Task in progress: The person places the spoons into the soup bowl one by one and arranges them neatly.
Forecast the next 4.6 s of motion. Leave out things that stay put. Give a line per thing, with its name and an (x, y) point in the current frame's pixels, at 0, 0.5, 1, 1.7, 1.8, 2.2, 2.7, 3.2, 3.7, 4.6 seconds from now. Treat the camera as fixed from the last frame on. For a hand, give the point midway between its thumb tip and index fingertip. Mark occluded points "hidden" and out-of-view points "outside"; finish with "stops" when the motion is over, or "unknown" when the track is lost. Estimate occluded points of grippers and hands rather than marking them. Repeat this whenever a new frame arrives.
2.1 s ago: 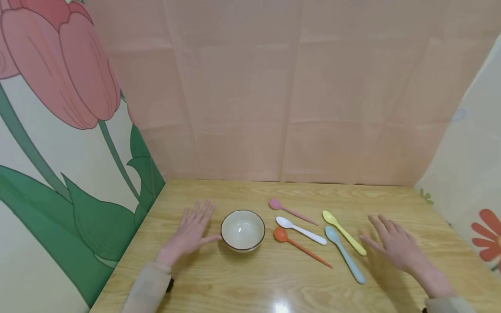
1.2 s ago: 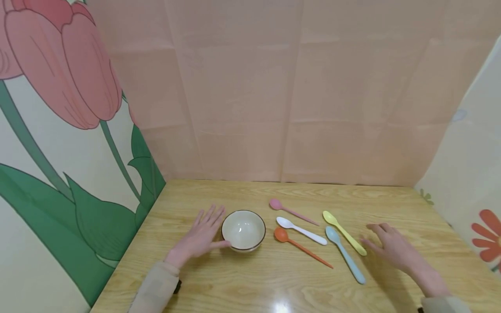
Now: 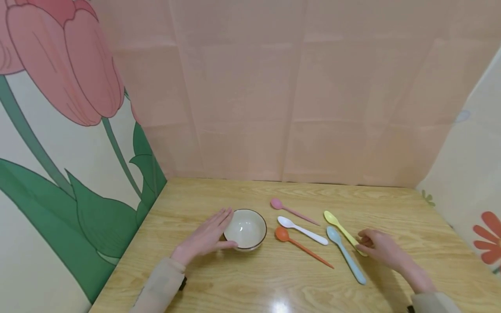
yellow plastic spoon: (344, 232) (344, 232) (345, 232) (343, 232) (344, 232) (346, 231) (348, 226) (346, 222) (341, 221) (330, 219)
right hand: (367, 242) (363, 245) (363, 246) (362, 245) (363, 245) (365, 244) (369, 239) (367, 235) (361, 233) (351, 230)

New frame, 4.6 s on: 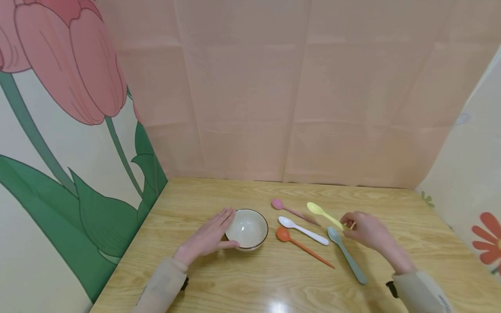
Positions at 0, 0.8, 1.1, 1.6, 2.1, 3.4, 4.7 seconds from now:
yellow plastic spoon: (331, 219) (320, 219) (316, 218) (311, 217) (306, 216) (289, 212) (270, 218)
right hand: (352, 230) (340, 230) (337, 229) (333, 227) (327, 225) (311, 220) (293, 225)

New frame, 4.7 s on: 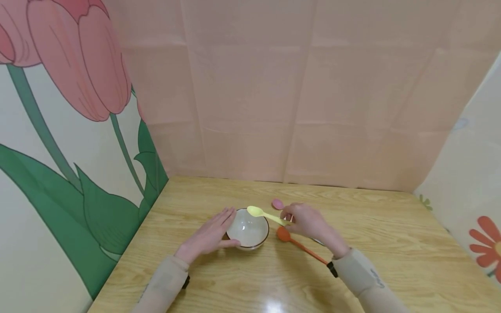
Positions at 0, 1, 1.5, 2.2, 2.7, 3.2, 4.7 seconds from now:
yellow plastic spoon: (272, 217) (263, 224) (261, 228) stops
right hand: (294, 225) (286, 230) (284, 233) (282, 234) (282, 228) (290, 228) (322, 229)

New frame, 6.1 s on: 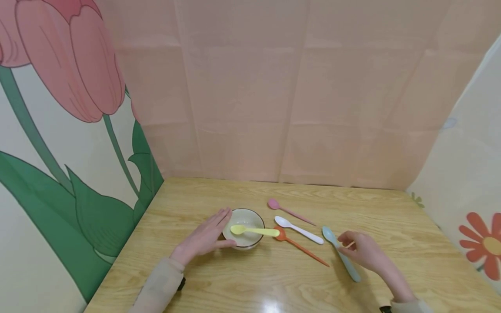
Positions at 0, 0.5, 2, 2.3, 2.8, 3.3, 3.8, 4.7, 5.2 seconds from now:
light blue plastic spoon: (341, 254) (341, 254) (341, 251) (339, 250) (339, 247) (337, 244) (334, 240) (318, 228) (307, 223)
right hand: (348, 247) (354, 254) (353, 263) (353, 264) (355, 260) (355, 254) (351, 247) (340, 238) (329, 232)

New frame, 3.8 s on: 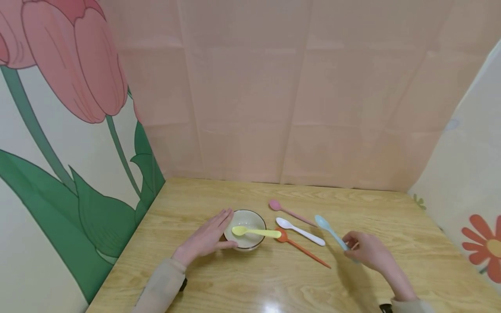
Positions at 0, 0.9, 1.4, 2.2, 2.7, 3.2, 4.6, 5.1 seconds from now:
light blue plastic spoon: (337, 238) (325, 228) (314, 223) (303, 220) (297, 217) (292, 216) (277, 215) (272, 216)
right hand: (353, 249) (342, 239) (331, 233) (321, 229) (315, 226) (310, 223) (296, 220) (291, 221)

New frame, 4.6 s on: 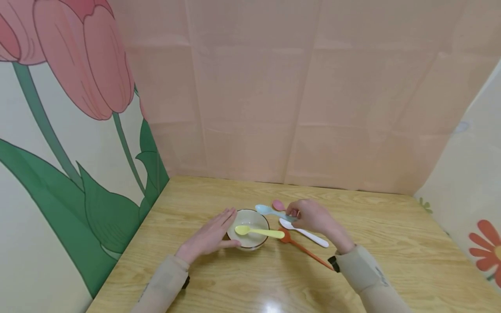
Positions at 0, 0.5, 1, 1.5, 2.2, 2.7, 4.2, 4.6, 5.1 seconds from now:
light blue plastic spoon: (280, 215) (275, 216) (270, 218) (268, 218) (263, 224) (260, 226) stops
right hand: (300, 221) (294, 222) (290, 222) (290, 222) (284, 222) (281, 225) (300, 220) (309, 219) (316, 217)

